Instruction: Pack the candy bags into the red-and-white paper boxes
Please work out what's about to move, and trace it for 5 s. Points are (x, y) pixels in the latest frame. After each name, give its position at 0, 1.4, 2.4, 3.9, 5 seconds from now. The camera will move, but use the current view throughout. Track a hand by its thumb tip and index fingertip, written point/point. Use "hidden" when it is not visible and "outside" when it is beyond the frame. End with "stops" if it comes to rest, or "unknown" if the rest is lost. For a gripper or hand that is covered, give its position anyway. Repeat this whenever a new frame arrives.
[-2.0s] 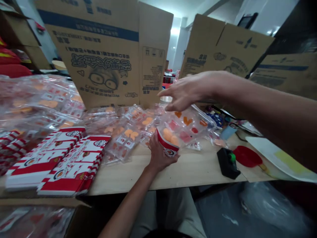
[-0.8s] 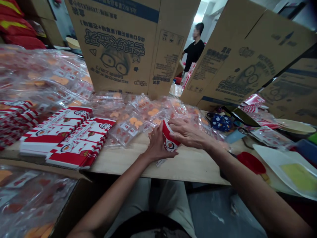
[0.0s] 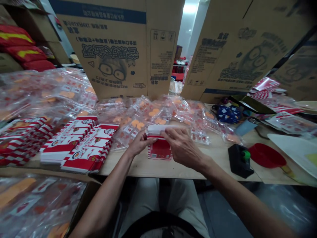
red-and-white paper box: (160, 143) (164, 141) (166, 142) (165, 149) (166, 147)
left hand: (158, 140)/(161, 131) (153, 138)/(145, 129) (156, 136)/(158, 136) (160, 137)/(161, 136) (159, 139)/(164, 135)
right hand: (171, 144)/(161, 134) (182, 139)/(177, 131) (182, 138)/(182, 133) (177, 140)/(171, 139) (180, 138)/(177, 137)

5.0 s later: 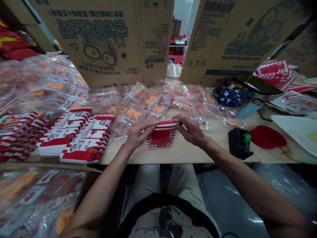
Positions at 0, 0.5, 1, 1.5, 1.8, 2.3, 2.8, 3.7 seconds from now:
red-and-white paper box: (161, 136) (161, 137) (162, 135) (186, 137) (188, 136) (190, 136) (189, 137) (188, 135)
left hand: (154, 127)/(159, 123) (153, 131)/(160, 126) (163, 127)/(166, 124) (182, 126)/(184, 123) (185, 126)/(184, 125) (185, 127)/(186, 125) (182, 133)/(185, 134) (182, 134)/(188, 134)
right hand: (176, 126)/(173, 124) (178, 129)/(173, 129) (177, 126)/(173, 126) (236, 139)/(231, 129) (248, 144)/(247, 145) (245, 149)/(247, 149) (226, 146)/(225, 146) (185, 132)/(192, 121)

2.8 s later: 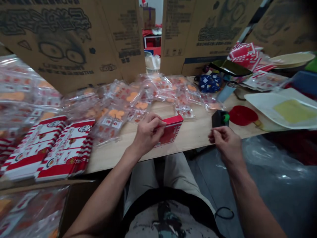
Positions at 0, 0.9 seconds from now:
right hand: (205, 132)/(205, 131) (164, 125)/(173, 113)

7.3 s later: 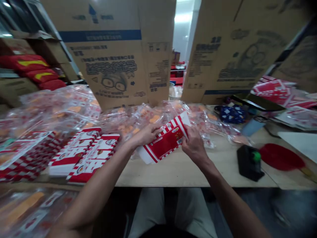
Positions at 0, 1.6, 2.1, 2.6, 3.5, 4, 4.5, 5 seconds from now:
red-and-white paper box: (166, 139) (180, 157) (179, 156) (170, 153) (176, 170) (173, 202) (173, 207) (174, 206)
left hand: (163, 130)/(164, 136) (170, 152)/(172, 152) (173, 158)/(173, 155) (159, 141)/(161, 147) (164, 153)/(160, 142) (161, 159)/(161, 163) (163, 163)/(164, 159) (171, 164)/(171, 157)
right hand: (185, 136)/(183, 125) (191, 136)/(189, 143) (197, 130)/(190, 141) (187, 134)/(181, 135) (190, 149)/(191, 139) (187, 164)/(186, 168) (187, 169)/(189, 167) (187, 171)/(175, 163)

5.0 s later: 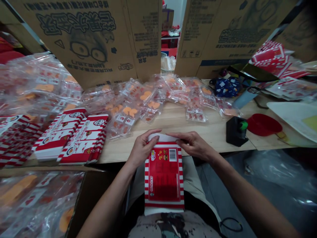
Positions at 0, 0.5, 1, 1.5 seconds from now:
left hand: (160, 138)/(161, 132) (161, 138)/(160, 132) (158, 140)/(160, 132) (154, 143)/(158, 144)
right hand: (177, 143)/(165, 137) (175, 140)/(162, 133) (175, 140)/(162, 133) (167, 148)/(160, 146)

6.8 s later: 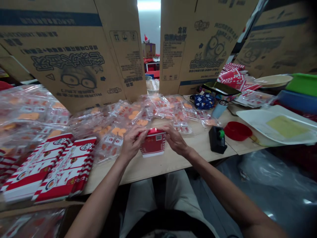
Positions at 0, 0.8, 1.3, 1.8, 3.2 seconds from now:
red-and-white paper box: (153, 142) (165, 138) stops
left hand: (147, 133)/(151, 132) (160, 131)/(162, 128) (163, 132)/(164, 128) (163, 133)/(165, 131) (165, 134)/(163, 134)
right hand: (164, 135)/(157, 130) (214, 134)/(210, 127) (220, 139)/(221, 140) (218, 149)/(218, 151) (167, 142)/(172, 124)

